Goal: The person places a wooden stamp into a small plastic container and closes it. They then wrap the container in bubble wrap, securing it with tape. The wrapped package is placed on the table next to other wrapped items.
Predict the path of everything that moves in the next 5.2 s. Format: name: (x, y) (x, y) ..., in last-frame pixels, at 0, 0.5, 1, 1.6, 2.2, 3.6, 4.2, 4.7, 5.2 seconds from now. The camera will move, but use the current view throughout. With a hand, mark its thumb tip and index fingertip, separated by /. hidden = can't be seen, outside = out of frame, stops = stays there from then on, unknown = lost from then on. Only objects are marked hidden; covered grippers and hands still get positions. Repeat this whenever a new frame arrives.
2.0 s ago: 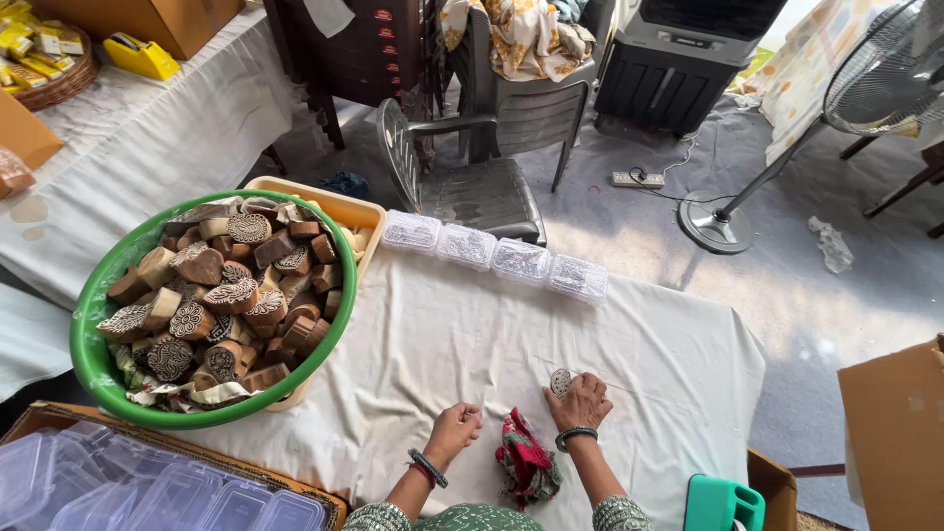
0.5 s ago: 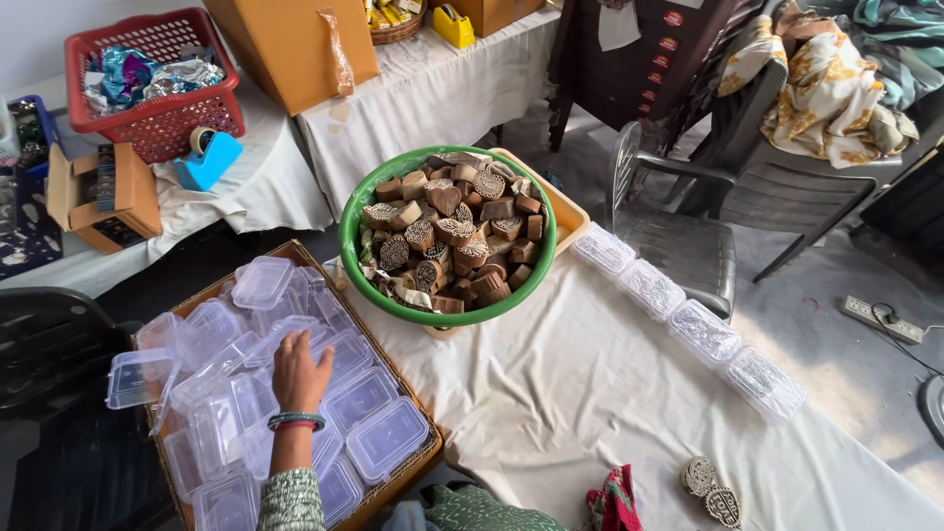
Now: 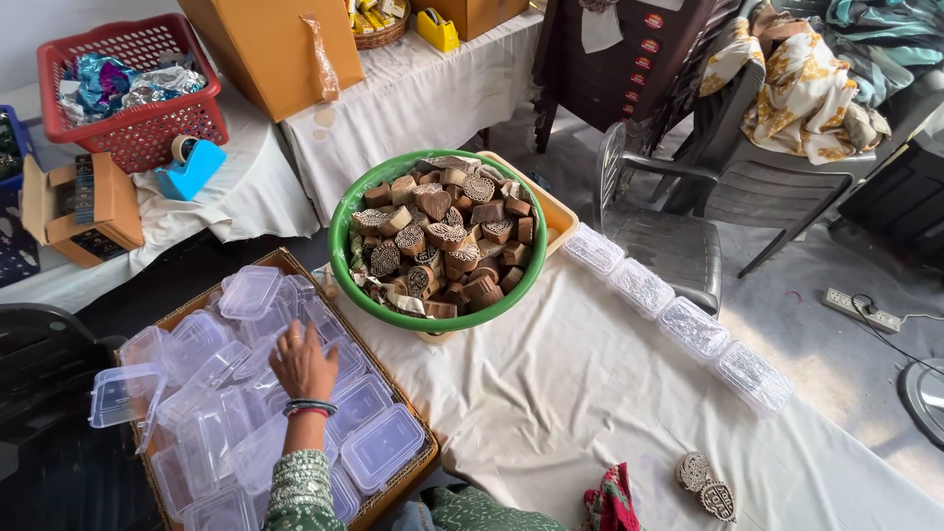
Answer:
clear plastic container with hinged lid: hidden (285, 352) (443, 341) (635, 426) (651, 426) (665, 452) (666, 447) (652, 445) (656, 442)
red patterned cloth: (611, 501) (611, 501) (611, 501) (662, 441) (669, 457) (700, 488) (698, 465) (685, 460) (635, 461)
left hand: (341, 349)/(317, 327) (289, 364)/(269, 349) (418, 329)/(415, 311) (644, 422)/(633, 415) (648, 412)/(636, 400) (660, 427)/(656, 409) (666, 463)/(659, 445) (651, 455)/(650, 439) (638, 415)/(640, 422)

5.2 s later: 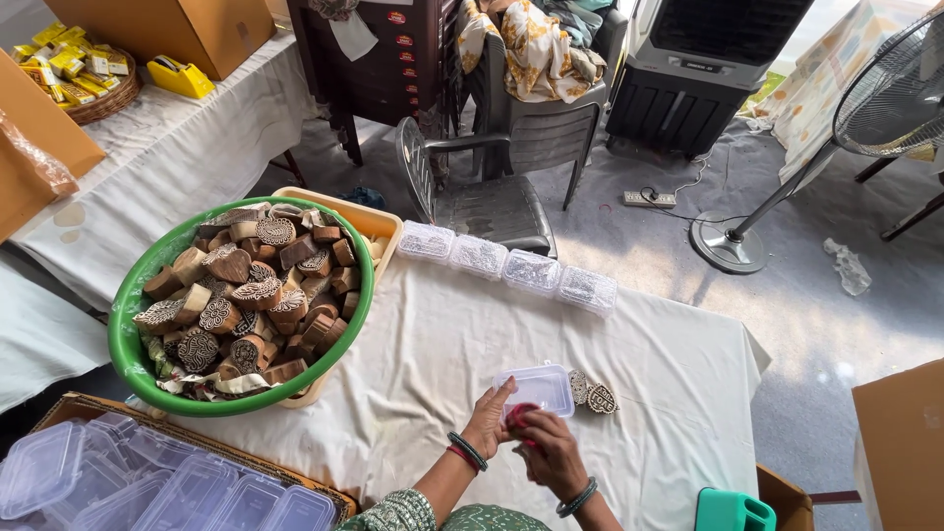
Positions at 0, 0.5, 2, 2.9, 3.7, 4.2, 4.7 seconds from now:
clear plastic container with hinged lid: (535, 394) (539, 400) (542, 394) (527, 376) (537, 387) (538, 386) (548, 420)
red patterned cloth: (522, 422) (573, 403) (568, 424) (546, 419) (557, 386) (531, 402) (596, 420)
left hand: (511, 379)/(518, 383) (535, 417)/(529, 391) (526, 390)/(526, 381) (510, 373)/(524, 378) (534, 406)/(517, 368) (530, 410)/(517, 373) (531, 414)/(535, 384)
right hand: (522, 447)/(512, 434) (570, 401)/(567, 386) (582, 399)/(582, 386) (551, 405)/(571, 384) (550, 401)/(560, 375) (533, 427)/(529, 402) (595, 400)/(591, 384)

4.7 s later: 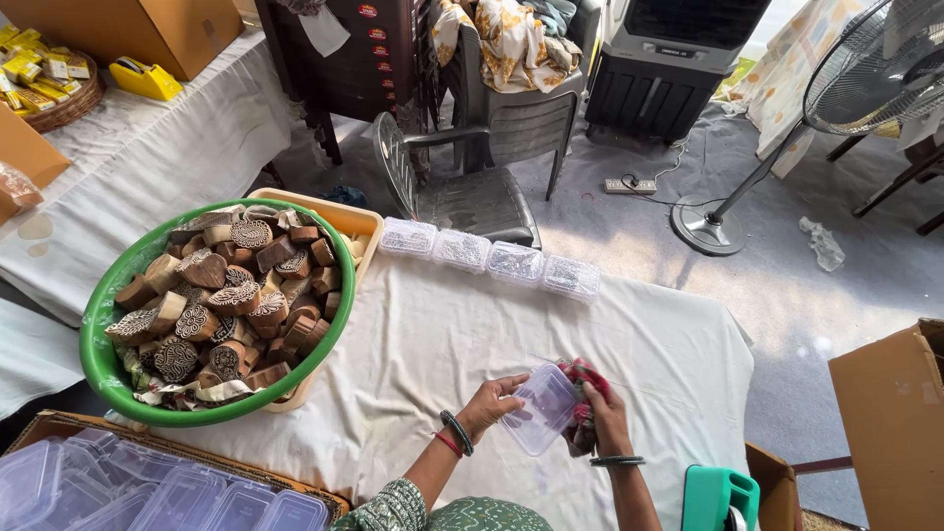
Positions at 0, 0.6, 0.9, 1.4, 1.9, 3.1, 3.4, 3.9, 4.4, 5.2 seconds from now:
clear plastic container with hinged lid: (540, 407) (548, 391) (562, 409) (519, 386) (521, 403) (540, 389) (531, 393) (527, 405) (525, 406) (517, 401)
red patterned cloth: (586, 406) (558, 436) (549, 437) (572, 432) (593, 462) (593, 462) (593, 462) (575, 441) (593, 409) (513, 376)
left hand: (522, 402)/(526, 372) (517, 381)/(527, 375) (533, 393)/(546, 393) (497, 373)/(495, 359) (506, 381)/(501, 365) (508, 400)/(503, 365) (519, 395)/(507, 363) (502, 377)/(509, 382) (495, 375)/(503, 387) (503, 370)/(521, 375)
right hand: (586, 386)/(582, 370) (587, 394)/(562, 384) (569, 389)/(540, 379) (582, 393)/(575, 395) (561, 404)/(567, 393) (554, 392)/(554, 396) (551, 394)/(544, 403) (567, 440)/(577, 420) (605, 421)/(609, 399) (518, 397)/(513, 364)

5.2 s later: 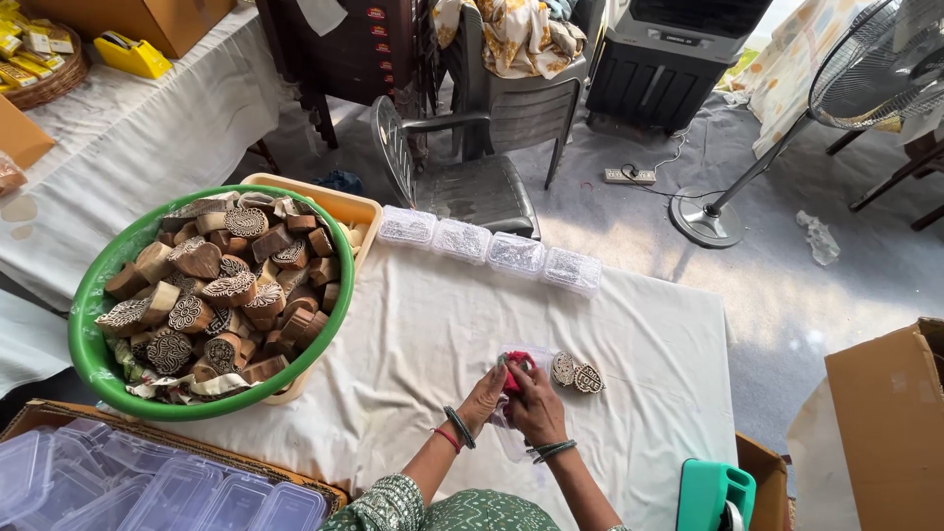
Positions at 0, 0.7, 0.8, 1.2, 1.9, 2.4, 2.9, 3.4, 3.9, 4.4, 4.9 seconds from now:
clear plastic container with hinged lid: (516, 398) (516, 401) (517, 403) (523, 398) (518, 413) (515, 391) (504, 378) (505, 374) (517, 373) (517, 369) (532, 369)
red patterned cloth: (516, 375) (545, 361) (546, 368) (514, 396) (539, 370) (510, 408) (533, 403) (518, 403) (513, 417) (504, 443) (520, 404)
left hand: (503, 366)/(520, 372) (503, 375)/(517, 365) (503, 375)/(517, 364) (502, 378)/(517, 371) (503, 381)/(524, 378) (506, 378)/(520, 374) (489, 361)/(510, 363) (492, 364)/(511, 368) (505, 367)/(515, 363) (499, 357)/(514, 362) (521, 362)/(529, 359)
right hand: (517, 394)/(512, 360) (536, 376)/(541, 349) (544, 377)/(550, 352) (511, 407)/(516, 404) (526, 386)/(532, 362) (506, 411)/(506, 403) (525, 405)/(530, 395) (512, 416)/(507, 401) (509, 411)/(515, 405) (497, 433)/(484, 419) (518, 420)/(517, 400)

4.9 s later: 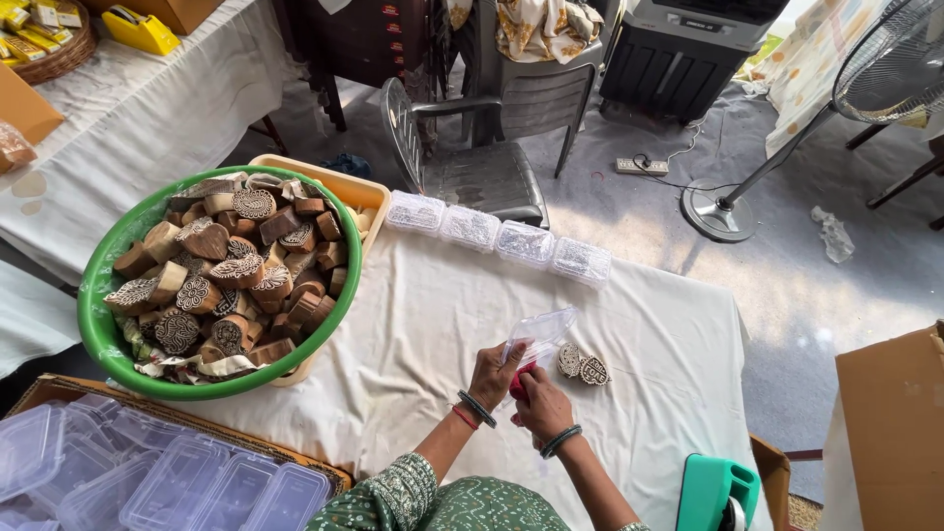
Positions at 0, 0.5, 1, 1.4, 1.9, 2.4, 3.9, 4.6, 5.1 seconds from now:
clear plastic container with hinged lid: (534, 351) (478, 339) (500, 340) (506, 347) (509, 347) (523, 348) (499, 353) (547, 380) (490, 340)
red patterned cloth: (521, 385) (530, 438) (514, 366) (492, 382) (488, 413) (519, 383) (560, 374) (534, 414) (544, 402)
left hand: (523, 344)/(530, 341) (451, 319)/(467, 320) (484, 334)/(497, 334) (478, 333)/(498, 337) (490, 333)/(503, 342) (509, 338)/(515, 341) (468, 338)/(483, 343) (525, 353)/(537, 340) (468, 333)/(469, 321)
right hand: (518, 401)/(518, 381) (539, 442)/(530, 435) (502, 384)/(504, 365) (491, 402)/(484, 382) (494, 427)/(484, 414) (510, 406)/(517, 389) (569, 371)/(569, 351) (543, 372)/(520, 369) (564, 379)/(555, 373)

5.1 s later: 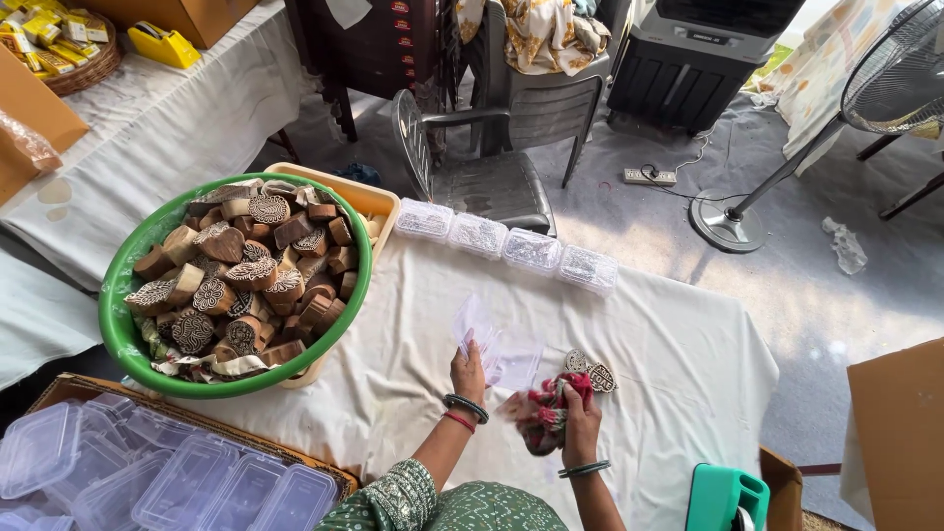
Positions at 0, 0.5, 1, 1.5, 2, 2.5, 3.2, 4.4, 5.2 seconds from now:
clear plastic container with hinged lid: (494, 348) (518, 353) (523, 352) (541, 364) (513, 365) (516, 354) (552, 353) (520, 372) (538, 369)
red patterned cloth: (549, 410) (523, 395) (555, 370) (545, 388) (568, 403) (517, 388) (534, 397) (543, 359) (541, 410)
left hand: (473, 341)/(473, 330) (500, 368)/(501, 353) (511, 369)/(512, 352) (520, 373)/(529, 362) (491, 350)/(499, 347) (496, 353)/(510, 351) (534, 349)/(540, 341) (530, 404)/(522, 362) (501, 380)/(511, 346)
right hand: (569, 387)/(560, 381) (512, 419)/(509, 401) (544, 378)/(551, 359) (561, 366)/(552, 361) (564, 389)/(569, 377) (509, 401)/(507, 382) (525, 392)/(530, 388) (530, 375)/(537, 350) (536, 409)/(534, 392)

